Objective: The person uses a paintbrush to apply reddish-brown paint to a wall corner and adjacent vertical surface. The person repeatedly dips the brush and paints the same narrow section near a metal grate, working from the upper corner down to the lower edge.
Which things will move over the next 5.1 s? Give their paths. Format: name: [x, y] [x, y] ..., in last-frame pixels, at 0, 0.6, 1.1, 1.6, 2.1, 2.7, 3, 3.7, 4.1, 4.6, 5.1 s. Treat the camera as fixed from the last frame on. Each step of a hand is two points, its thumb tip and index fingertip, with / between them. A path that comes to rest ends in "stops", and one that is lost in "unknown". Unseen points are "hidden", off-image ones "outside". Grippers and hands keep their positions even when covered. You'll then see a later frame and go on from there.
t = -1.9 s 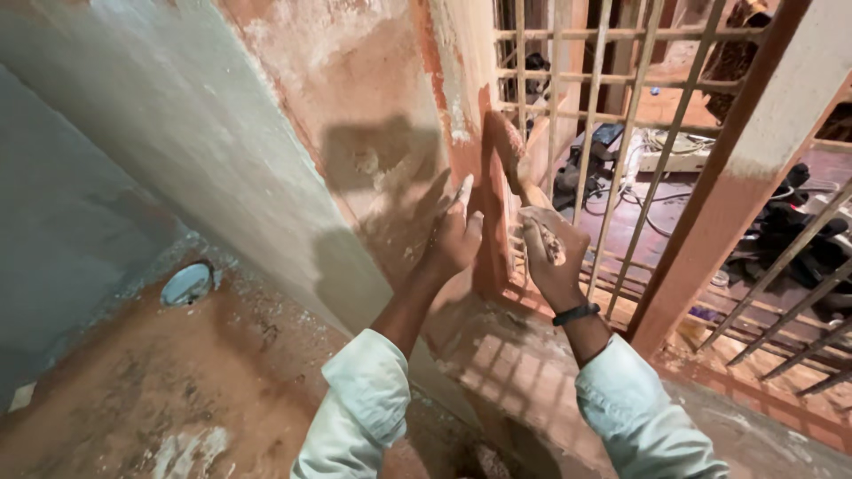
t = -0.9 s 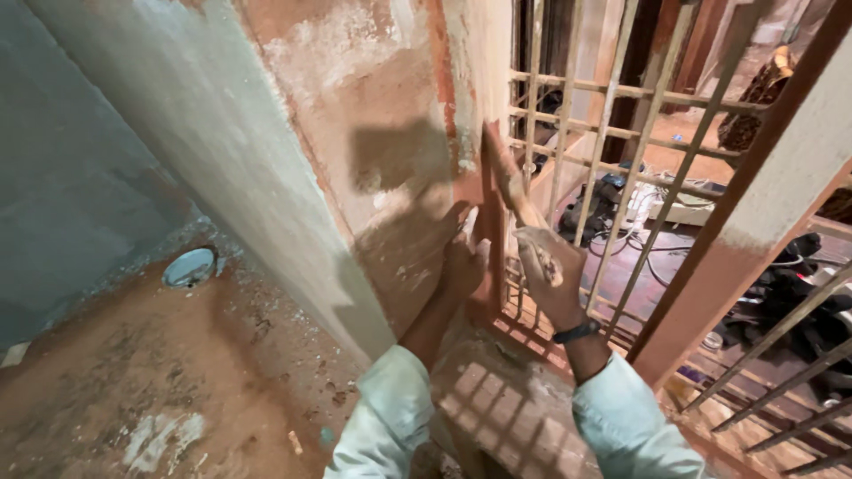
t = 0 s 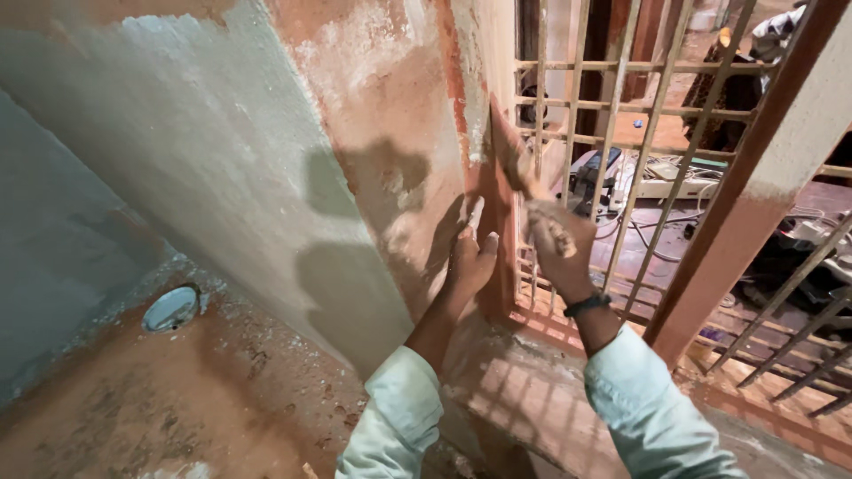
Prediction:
wooden-handled paintbrush: [530, 180] [537, 171] [524, 175] [529, 160] [526, 152] [515, 159] [521, 153] [525, 153] [529, 146] [527, 188] [516, 215]
left hand: [492, 235]/[480, 200] [492, 229]/[480, 194] [490, 214]/[481, 181] [478, 139]/[470, 93] [477, 144]/[477, 98] [472, 139]/[475, 93] [469, 139]/[468, 92] [465, 146]/[465, 89] [462, 143]/[468, 89] stops
right hand: [535, 218]/[528, 205] [541, 187]/[538, 176] [527, 211]/[523, 195] [533, 189]/[533, 168] [529, 185]/[530, 162] [517, 191]/[518, 170] [519, 185]/[519, 169] [529, 184]/[528, 170] [534, 177]/[533, 163] [531, 222]/[535, 207] [520, 245]/[519, 232]

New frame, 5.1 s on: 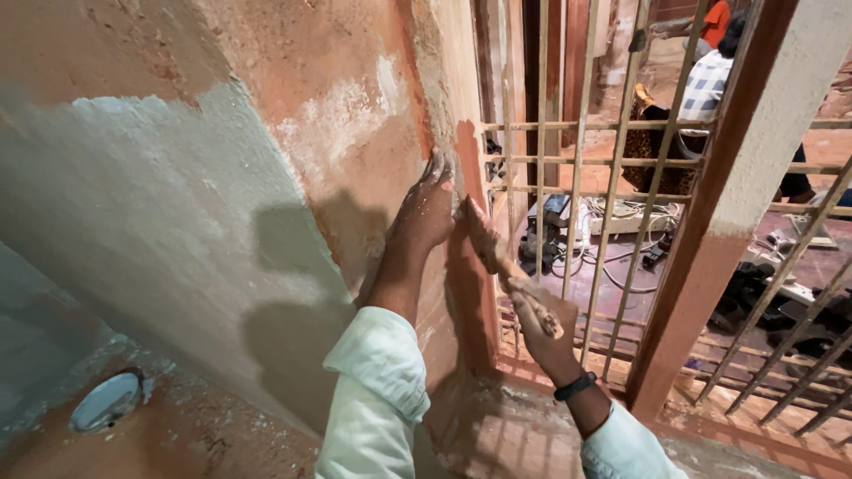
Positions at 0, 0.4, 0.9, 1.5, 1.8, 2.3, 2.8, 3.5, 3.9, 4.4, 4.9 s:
wooden-handled paintbrush: [510, 269] [525, 269] [520, 222] [516, 195] [507, 249] [508, 215] [504, 246] [513, 187] [513, 237] [526, 175] [523, 237]
right hand: [518, 299]/[515, 286] [534, 296]/[534, 283] [529, 255]/[528, 242] [521, 230]/[525, 213] [510, 271]/[512, 255] [513, 243]/[514, 227] [506, 262]/[507, 246] [520, 223]/[517, 211] [523, 253]/[518, 241] [541, 206]/[537, 197] [532, 252]/[528, 240]

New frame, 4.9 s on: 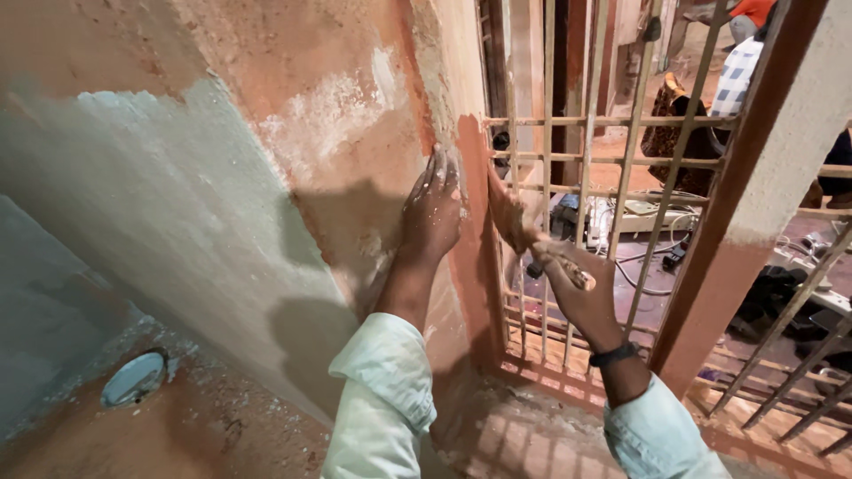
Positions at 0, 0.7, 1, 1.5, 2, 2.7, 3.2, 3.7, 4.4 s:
wooden-handled paintbrush: [535, 239] [552, 212] [552, 259] [568, 201] [562, 240] [545, 206] [527, 200] [547, 262] [542, 266]
left hand: [449, 205]/[449, 160] [451, 204]/[455, 161] [456, 202]/[462, 159] [462, 193]/[460, 154] [461, 197]/[459, 152] [451, 198]/[451, 157] [454, 198]/[452, 160] [455, 192]/[450, 157] [456, 206]/[453, 163]
right hand: [544, 256]/[540, 243] [566, 250]/[562, 240] [561, 279]/[555, 269] [584, 233]/[581, 226] [571, 253]/[570, 242] [550, 220]/[553, 210] [532, 227]/[533, 211] [549, 279]/[550, 265] [549, 280]/[547, 264]

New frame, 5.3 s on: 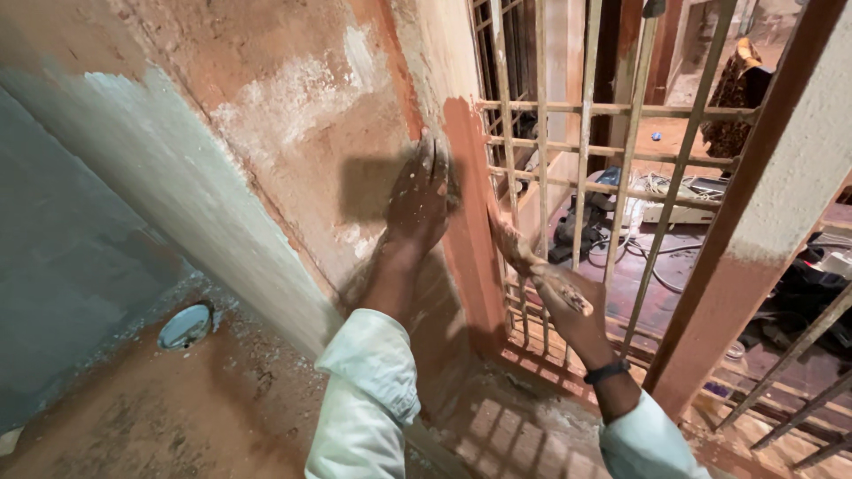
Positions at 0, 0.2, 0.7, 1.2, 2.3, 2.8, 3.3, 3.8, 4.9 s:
wooden-handled paintbrush: [531, 263] [540, 267] [540, 248] [530, 269] [546, 278] [537, 315] [536, 282] [537, 312] [542, 327]
right hand: [538, 280]/[539, 268] [543, 278]/[545, 268] [547, 270]/[545, 260] [541, 284]/[538, 272] [547, 303]/[543, 295] [545, 332]/[544, 322] [542, 305]/[538, 299] [538, 325]/[539, 315] [550, 339]/[547, 332]

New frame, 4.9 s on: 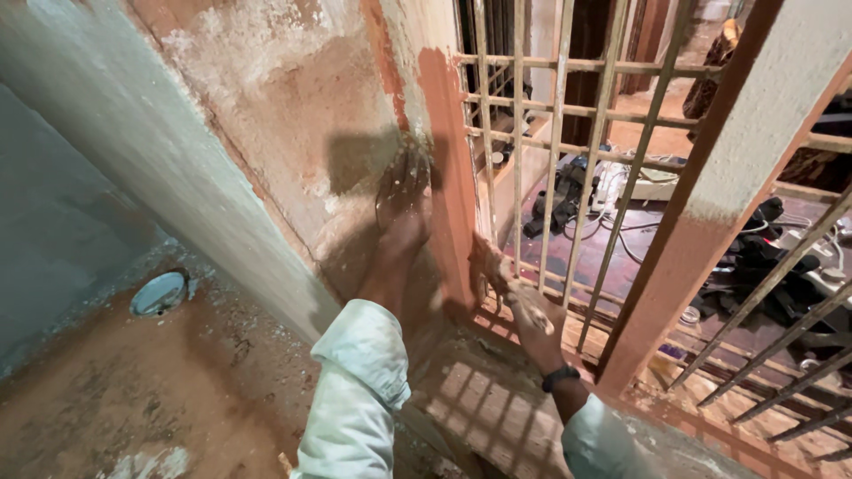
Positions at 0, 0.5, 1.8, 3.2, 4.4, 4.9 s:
wooden-handled paintbrush: [507, 285] [486, 280] [483, 285] [505, 308] [491, 307] [482, 283]
left hand: [426, 190]/[423, 150] [420, 191]/[421, 152] [424, 195]/[422, 155] [508, 325]/[497, 331] [501, 317]/[499, 324] [487, 298]/[442, 261]
right hand: [513, 295]/[512, 289] [488, 305]/[489, 285] [479, 303]/[481, 288] [531, 343]/[508, 321] [495, 336]/[493, 314] [475, 293]/[470, 289]

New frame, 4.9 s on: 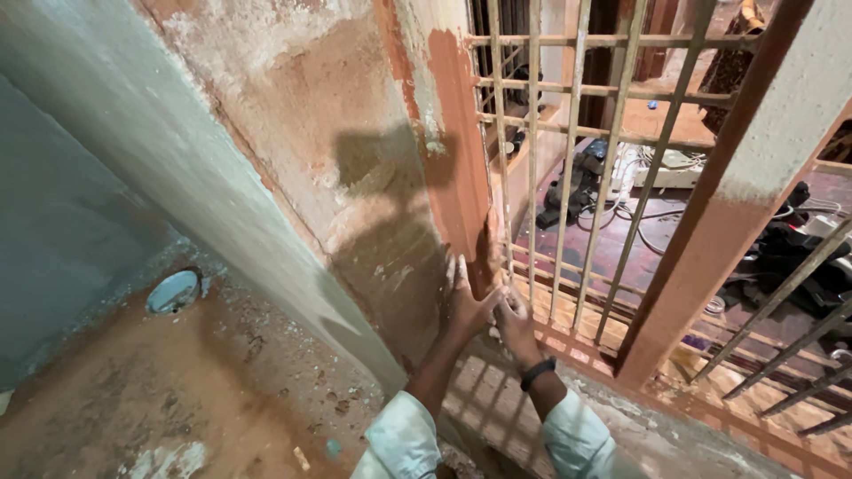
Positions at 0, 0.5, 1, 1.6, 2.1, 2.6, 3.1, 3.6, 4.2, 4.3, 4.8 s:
wooden-handled paintbrush: [499, 273] [513, 294] [511, 293] [518, 267] [522, 256] [519, 314] [513, 286] [515, 301] [514, 324] [517, 322] [508, 306]
left hand: [505, 287]/[457, 251] [505, 282]/[456, 246] [496, 294]/[453, 264] [506, 286]/[465, 254] [491, 274]/[471, 248] [490, 283]/[473, 252] [479, 282]/[466, 254] [484, 285]/[473, 255] [482, 286]/[471, 257] stops
right hand: [492, 282]/[486, 279] [519, 313]/[517, 290] [512, 298]/[504, 289] [529, 275]/[518, 260] [533, 269]/[524, 245] [519, 308]/[508, 301] [518, 293]/[510, 279] [523, 300]/[510, 287] [518, 320]/[509, 312] [517, 312]/[508, 307] [507, 307]/[496, 302]

